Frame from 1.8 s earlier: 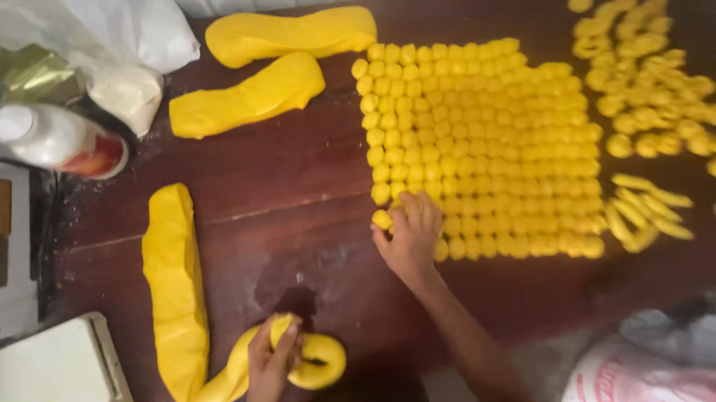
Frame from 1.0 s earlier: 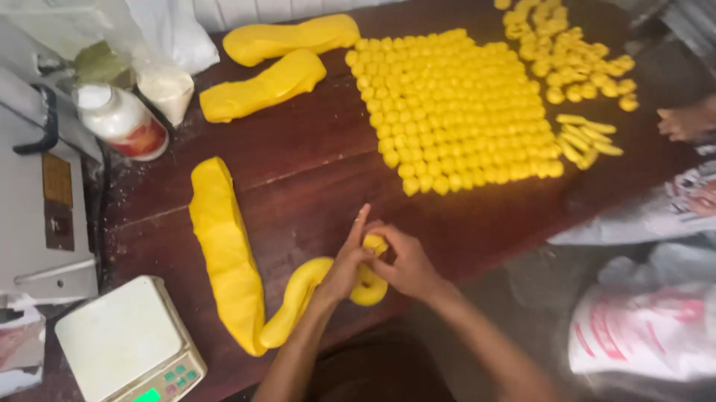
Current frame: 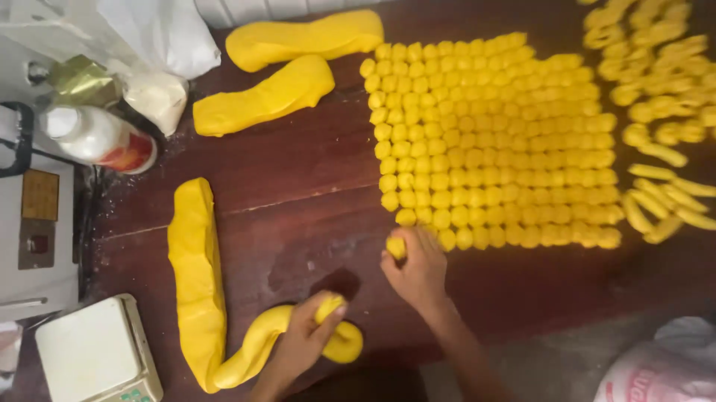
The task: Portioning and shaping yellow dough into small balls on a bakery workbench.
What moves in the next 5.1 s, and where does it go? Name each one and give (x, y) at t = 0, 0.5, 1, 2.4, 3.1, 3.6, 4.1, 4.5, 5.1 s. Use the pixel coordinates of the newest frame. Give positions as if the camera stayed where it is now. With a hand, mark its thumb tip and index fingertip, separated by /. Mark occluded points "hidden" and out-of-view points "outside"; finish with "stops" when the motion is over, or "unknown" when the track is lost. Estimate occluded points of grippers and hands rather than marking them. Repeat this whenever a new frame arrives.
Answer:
yellow dough rope: (280, 324) (279, 313) (254, 313) (284, 300) (273, 311) (292, 305) (260, 309) (239, 312) (247, 299)
small yellow dough ball: (396, 246) (394, 208) hidden hidden hidden hidden hidden hidden hidden
small yellow dough ball: hidden hidden (328, 318) (395, 221) (385, 213) stops
small yellow dough ball: hidden hidden hidden hidden (362, 312) (396, 245) (356, 43) (337, 51) (337, 51)
left hand: (343, 311)/(341, 313) (333, 304)/(334, 304) (308, 333)/(327, 288) (292, 328)/(301, 327) (353, 338)/(365, 291) (375, 318)/(374, 311) unknown
right hand: (382, 252)/(395, 244) (385, 211)/(397, 201) (311, 326)/(319, 302) (373, 233)/(398, 201) (349, 314)/(363, 290) (386, 247)/(396, 238) (346, 52)/(358, 38) (305, 263)/(305, 228) (330, 288)/(338, 285)

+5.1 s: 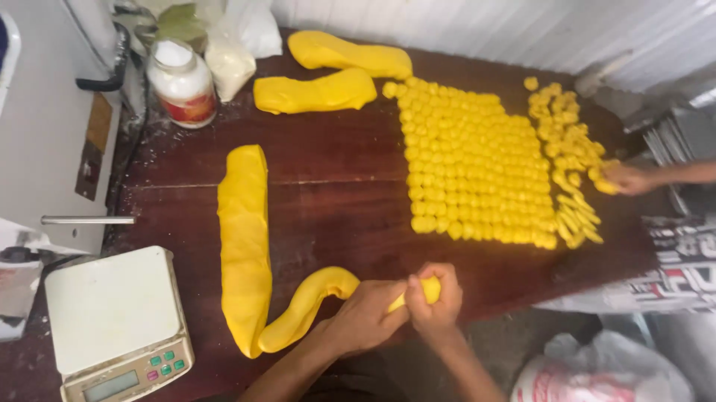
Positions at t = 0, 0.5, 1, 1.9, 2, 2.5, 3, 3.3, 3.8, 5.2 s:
yellow dough rope: (330, 283) (331, 299) (341, 286) (332, 257) (356, 253) (350, 284) (315, 275) (322, 271) (352, 285) (333, 268)
small yellow dough ball: (430, 290) (414, 160) (402, 108) stops
small yellow dough ball: hidden hidden hidden (412, 247) (419, 229) (404, 120) stops
small yellow dough ball: hidden hidden hidden hidden hidden hidden (387, 244) (410, 276) (418, 190) (407, 130)
left hand: (412, 309)/(413, 298) (347, 282)/(347, 281) (343, 251)/(338, 234) (396, 247)/(397, 243) (368, 223)/(369, 221) (342, 254)/(344, 252) (369, 263)/(376, 221) (402, 292)/(401, 277) (377, 257)/(375, 264) (386, 273)/(387, 273)
right hand: (411, 275)/(421, 271) (414, 161)/(416, 154) (396, 196)/(409, 178) (404, 242)/(414, 237) (406, 228)/(417, 224) (398, 136)/(417, 126) (375, 255)/(381, 229) (391, 269)/(401, 257) (418, 188)/(419, 183) (388, 244)/(399, 243)

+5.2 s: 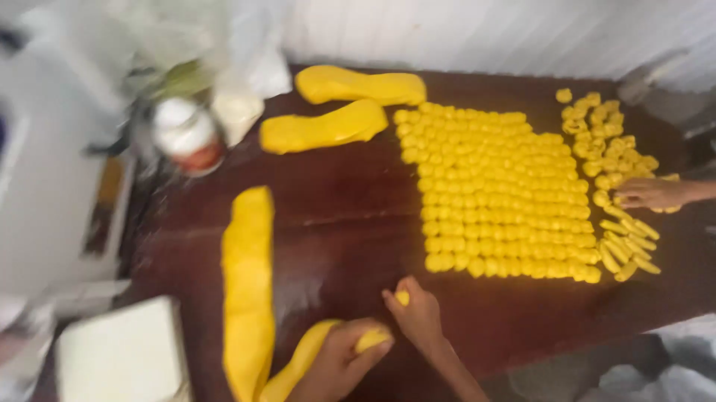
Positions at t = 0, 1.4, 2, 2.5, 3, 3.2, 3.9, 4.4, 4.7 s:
yellow dough rope: (317, 337) (303, 350) (346, 334) (314, 343) (290, 387) (297, 378) (317, 334) (320, 346) (328, 359)
small yellow dough ball: (402, 298) (406, 169) (406, 169) (406, 169) (406, 169) (406, 169) (406, 169) hidden hidden
small yellow dough ball: hidden (384, 358) (414, 209) (407, 183) (407, 183) (407, 183) (407, 183) hidden hidden
small yellow dough ball: hidden hidden hidden hidden (380, 379) (395, 355) (405, 199) (400, 191) (400, 191)
left hand: (378, 342)/(380, 339) (374, 382)/(379, 372) (362, 300)/(365, 297) (373, 292)/(376, 269) outside/(370, 395) outside/(367, 392) (373, 300)/(356, 267) (304, 357)/(290, 321) (294, 376)/(301, 344)
right hand: (386, 291)/(399, 288) (359, 359)/(374, 354) (416, 212)/(422, 198) (369, 308)/(372, 277) (356, 389)/(366, 383) (373, 357)/(383, 354) (399, 201)/(414, 184) (353, 349)/(360, 322) (376, 378)/(377, 361)

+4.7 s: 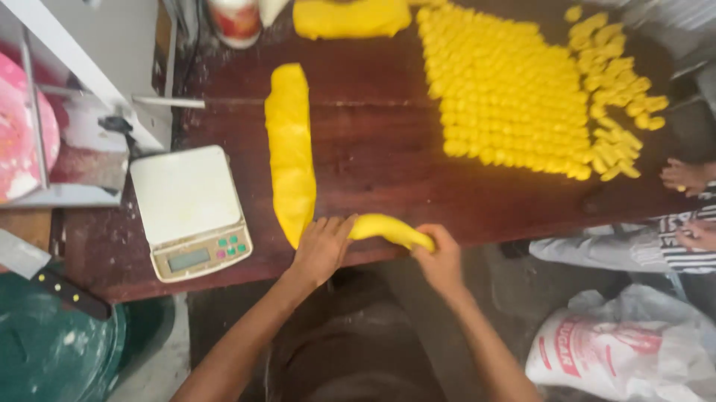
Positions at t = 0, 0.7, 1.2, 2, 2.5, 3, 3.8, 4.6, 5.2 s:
yellow dough rope: (378, 226) (427, 216) (428, 198) (418, 170) (431, 221) (446, 217) (433, 220) (394, 227) (397, 210)
small yellow dough ball: hidden hidden hidden hidden hidden hidden (507, 232) (463, 177) (448, 101)
left hand: (349, 238)/(354, 213) (436, 211)/(428, 186) (446, 185)/(435, 151) (387, 163)/(375, 133) (438, 246)/(433, 214) (391, 232)/(385, 198) (501, 245)/(501, 219) (411, 208)/(413, 200) (395, 181)/(387, 171)
right hand: (420, 243)/(422, 229) (449, 204)/(462, 179) (443, 187)/(465, 161) (418, 144)/(447, 116) (452, 238)/(469, 212) (481, 236)/(494, 209) (493, 230)/(502, 216) (457, 185)/(461, 171) (446, 116)/(464, 93)

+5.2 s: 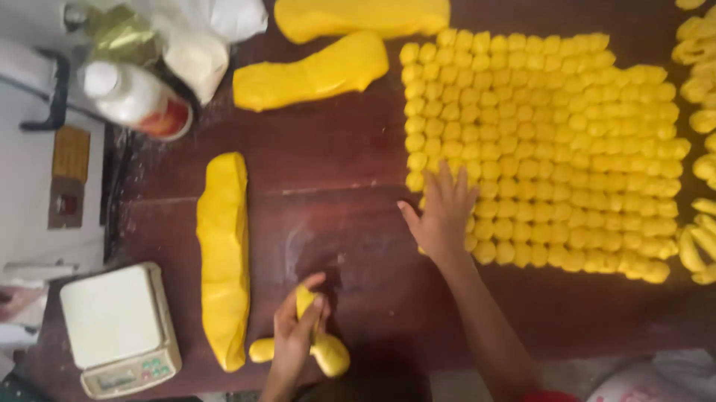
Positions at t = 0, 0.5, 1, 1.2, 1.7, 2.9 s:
yellow dough rope: (313, 344) (280, 358) (269, 366) (289, 352) (303, 336) (279, 367)
small yellow dough ball: hidden (332, 339) (364, 342) (395, 304) (397, 213) (397, 213)
left hand: (317, 304)/(319, 282) (322, 356)/(335, 296) outside/(323, 401) (322, 343)/(326, 339) (314, 293)/(317, 293) outside
right hand: (402, 210)/(426, 183) (317, 344)/(329, 314) (358, 330)/(370, 328) (375, 294)/(394, 289) (395, 225)/(415, 204) (357, 355)/(367, 354)

